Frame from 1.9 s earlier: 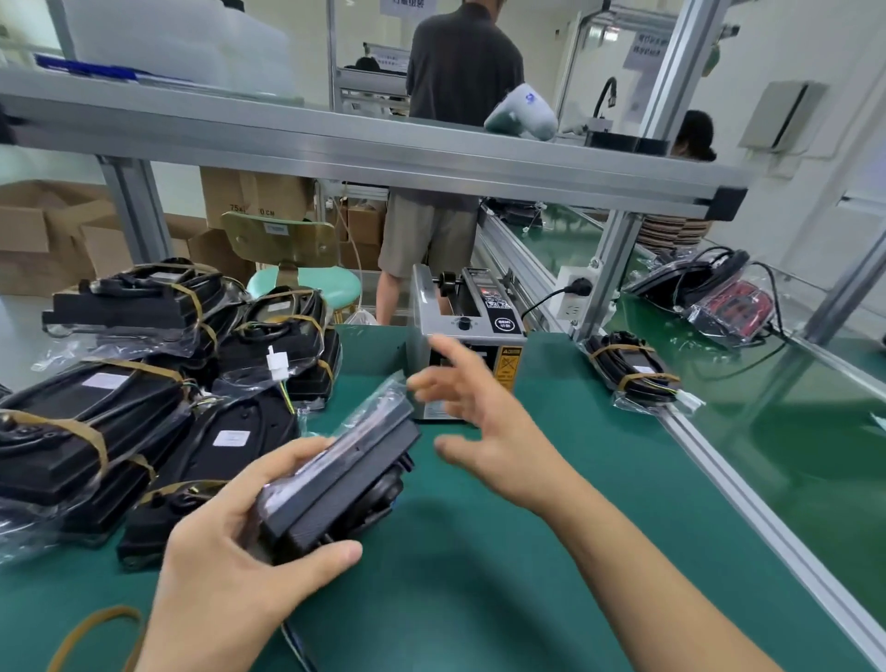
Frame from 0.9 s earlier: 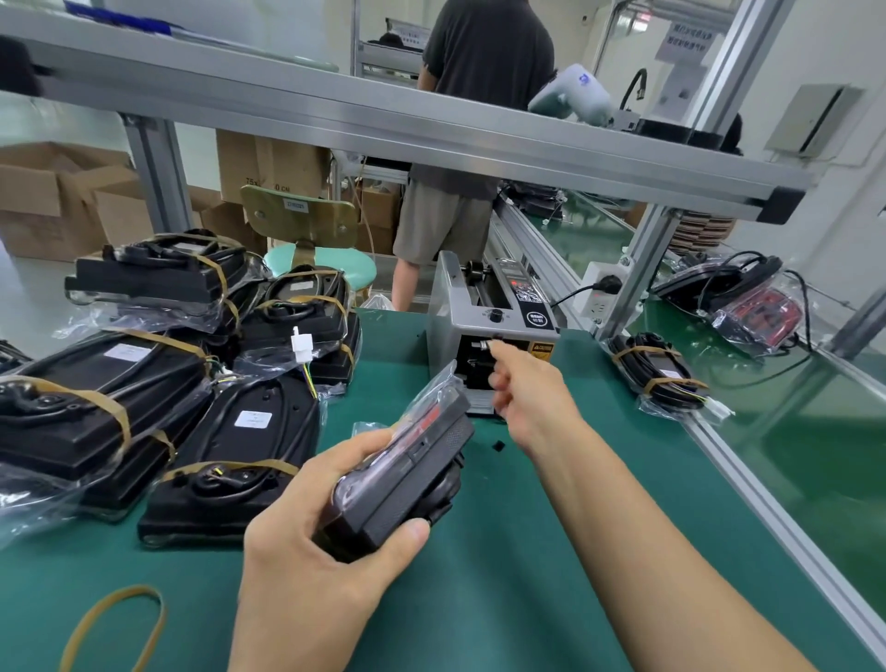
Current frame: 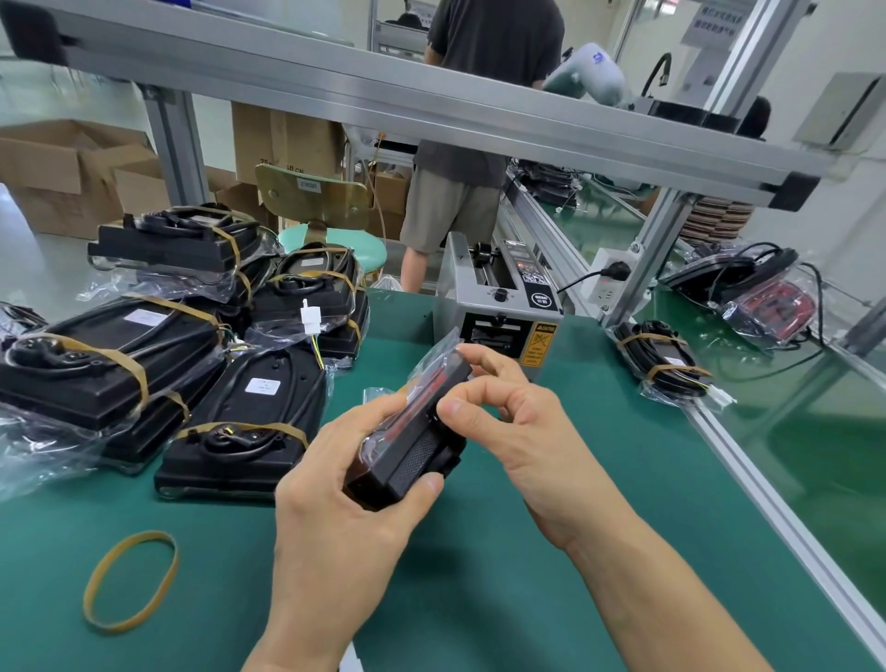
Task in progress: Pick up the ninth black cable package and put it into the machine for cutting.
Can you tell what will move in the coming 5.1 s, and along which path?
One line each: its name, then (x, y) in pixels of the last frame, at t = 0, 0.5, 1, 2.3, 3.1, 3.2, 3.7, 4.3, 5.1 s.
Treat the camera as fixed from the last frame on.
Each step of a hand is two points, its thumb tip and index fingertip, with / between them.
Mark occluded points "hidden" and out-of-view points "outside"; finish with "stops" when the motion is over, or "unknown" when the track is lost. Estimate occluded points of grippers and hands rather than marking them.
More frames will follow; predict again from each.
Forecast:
black lamp unit with cable, bagged and rubber-banded: (408, 432) (409, 432) (410, 432) (415, 459) (409, 454) (416, 440) (411, 438) (396, 450) (393, 458)
left hand: (438, 491)/(407, 398) (437, 490)/(409, 397) (440, 488)/(408, 401) (342, 516)/(355, 414) (404, 503)/(382, 427) (414, 498)/(384, 427) (416, 497)/(389, 425) (420, 494)/(388, 425) (420, 497)/(393, 432)
right hand: (429, 408)/(432, 423) (438, 405)/(435, 416) (426, 407)/(435, 428) (467, 512)/(446, 407) (455, 461)/(424, 397) (477, 426)/(459, 362) (504, 338)/(505, 345) (420, 397)/(422, 410) (400, 456)/(396, 471)

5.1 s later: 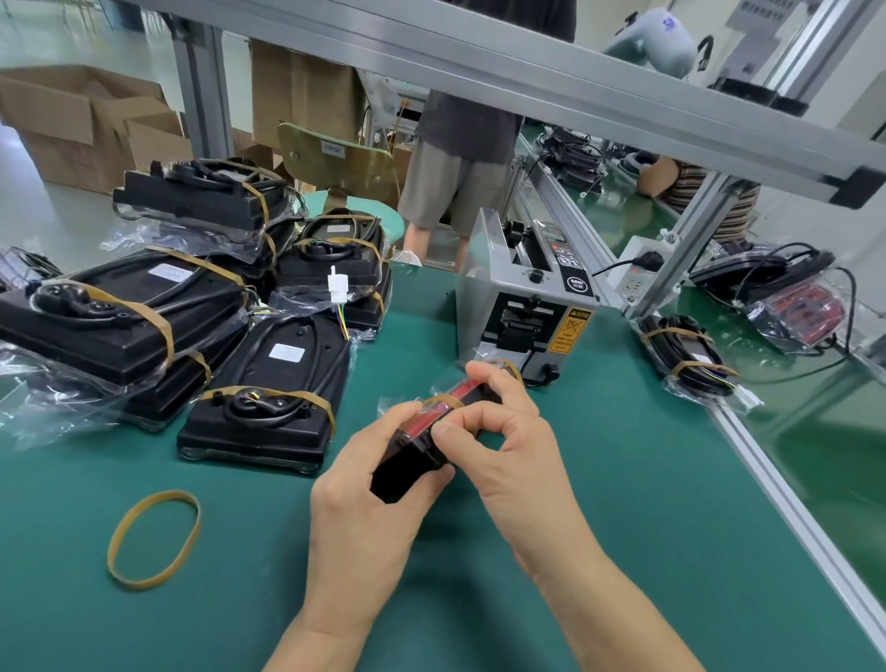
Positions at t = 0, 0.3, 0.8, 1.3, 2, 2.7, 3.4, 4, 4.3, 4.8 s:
black lamp unit with cable, bagged and rubber-banded: (426, 436) (429, 439) (427, 439) (439, 435) (448, 443) (475, 451) (449, 431) (449, 443) stops
left hand: (451, 478)/(429, 409) (451, 478)/(427, 408) (450, 479)/(427, 409) (449, 481)/(435, 411) (423, 504)/(407, 422) (516, 440)/(516, 371) (509, 427)/(490, 362) (490, 457)/(469, 401) (481, 467)/(459, 420) (486, 460)/(465, 424)
right hand: (434, 435)/(431, 450) (430, 431)/(432, 450) (428, 435)/(430, 451) (427, 436)/(456, 372) (485, 431)/(486, 373) (551, 348)/(545, 350) (527, 316)/(534, 323) (490, 412)/(481, 423) (482, 412)/(478, 424) (485, 417)/(478, 434)

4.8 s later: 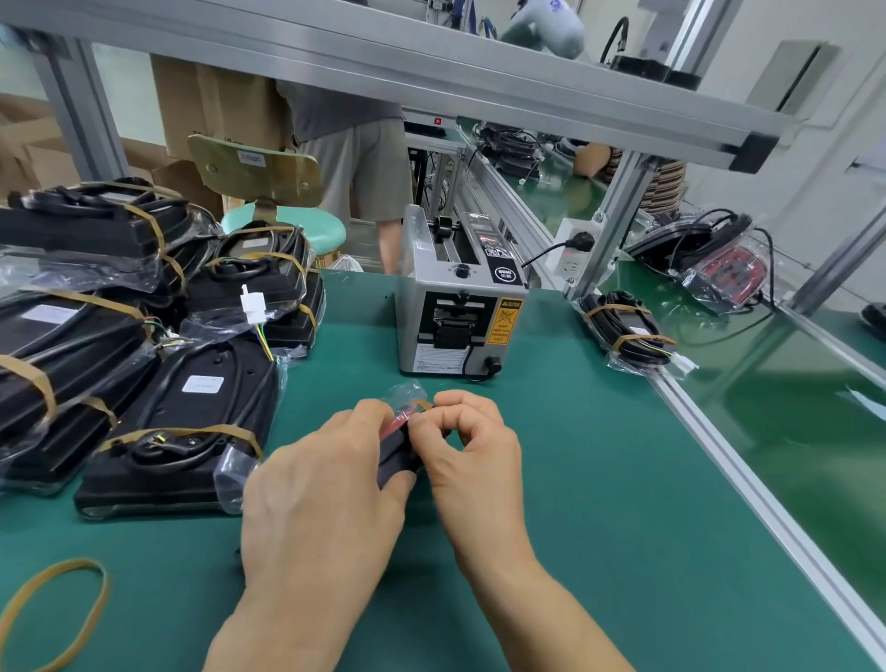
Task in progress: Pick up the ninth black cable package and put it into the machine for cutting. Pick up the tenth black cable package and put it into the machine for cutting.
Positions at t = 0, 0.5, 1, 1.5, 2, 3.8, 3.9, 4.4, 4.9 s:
black lamp unit with cable, bagged and rubber-banded: (371, 464) (366, 462) (358, 463) (337, 448) (397, 482) hidden (174, 383) stops
black lamp unit with cable, bagged and rubber-banded: (627, 330) (627, 330) (627, 330) (627, 330) (627, 330) (627, 330) (627, 330) (626, 326) (673, 335)
left hand: (416, 471)/(390, 437) (415, 472)/(392, 438) (417, 465)/(406, 411) (388, 473)/(363, 378) (369, 625)/(369, 465) unknown
right hand: (414, 425)/(407, 445) (418, 419)/(437, 391) (407, 451)/(412, 401) (468, 418)/(492, 384) (522, 637)/(602, 407) (531, 379)/(537, 379) (607, 358)/(610, 368) (643, 316)/(634, 337) (699, 330)/(709, 344)

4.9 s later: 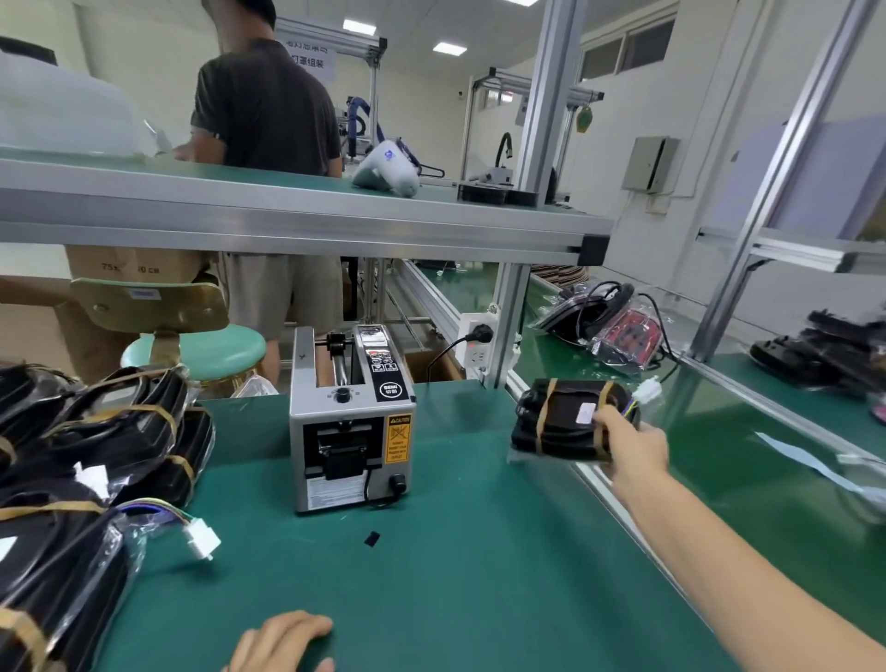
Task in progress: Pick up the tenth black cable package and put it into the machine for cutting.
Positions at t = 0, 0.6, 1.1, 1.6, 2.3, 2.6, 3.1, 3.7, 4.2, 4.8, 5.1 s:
black lamp unit with cable, bagged and rubber-banded: (572, 420) outside outside outside outside outside outside outside outside outside outside
left hand: outside/(371, 629) outside/(227, 539) outside/(258, 626) outside/(224, 645) outside/(173, 613) outside/(177, 618) outside/(190, 618) outside/(190, 613) outside/(187, 613) outside/(185, 610) outside/(193, 612)
right hand: (592, 413)/(608, 422) (302, 671)/(271, 565) (243, 596)/(226, 606) (242, 542)/(227, 581) (351, 439)/(355, 450) (293, 456)/(285, 465) (237, 619)/(222, 646) (244, 619)/(234, 643) (236, 621)/(214, 643) (237, 621)/(221, 651) (247, 620)/(231, 654)

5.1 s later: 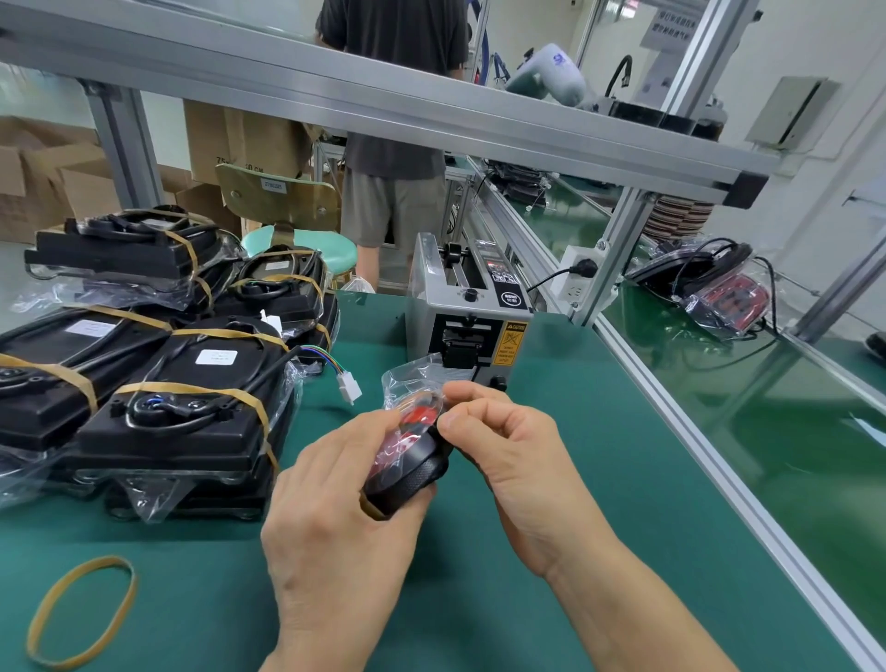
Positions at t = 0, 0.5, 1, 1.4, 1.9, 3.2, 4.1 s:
black lamp unit with cable, bagged and rubber-banded: (403, 454) (400, 452) (403, 456) (407, 458) (396, 456) (383, 479) (385, 465)
left hand: (426, 484)/(400, 411) (423, 487)/(401, 414) (433, 477)/(404, 415) (430, 493)/(408, 419) (431, 485)/(399, 404) (349, 469)/(336, 432) (375, 536)/(361, 451)
right hand: (435, 428)/(436, 441) (432, 426)/(431, 433) (433, 431)/(433, 447) (451, 430)/(453, 404) (412, 464)/(430, 400) (359, 437)/(359, 435) (491, 359)/(483, 375)

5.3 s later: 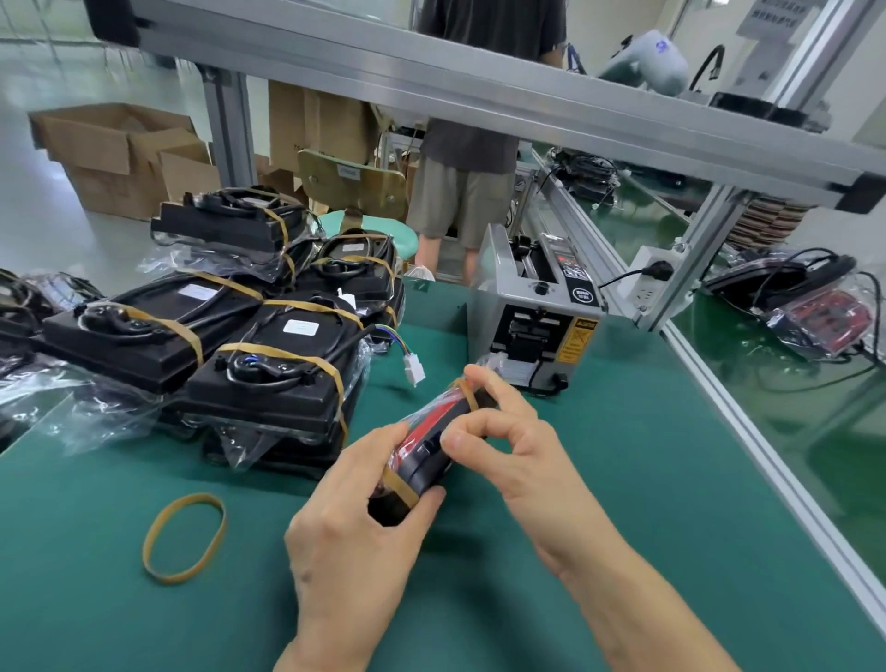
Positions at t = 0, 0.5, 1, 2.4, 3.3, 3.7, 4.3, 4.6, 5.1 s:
black lamp unit with cable, bagged and rubber-banded: (426, 446) (421, 448) (420, 451) (442, 468) (420, 484) (429, 464) stops
left hand: (439, 500)/(413, 427) (438, 499)/(414, 428) (438, 499)/(414, 428) (442, 508)/(437, 420) (466, 540)/(512, 443) (501, 463)/(459, 430) (499, 507)/(464, 453) (496, 488)/(465, 436) (503, 476)/(468, 433)
right hand: (431, 441)/(436, 459) (421, 444)/(420, 454) (424, 443)/(425, 458) (486, 485)/(480, 438) (452, 437)/(450, 438) (551, 344)/(540, 347) (535, 330)/(546, 337) (505, 395)/(499, 406) (504, 422)/(495, 434)

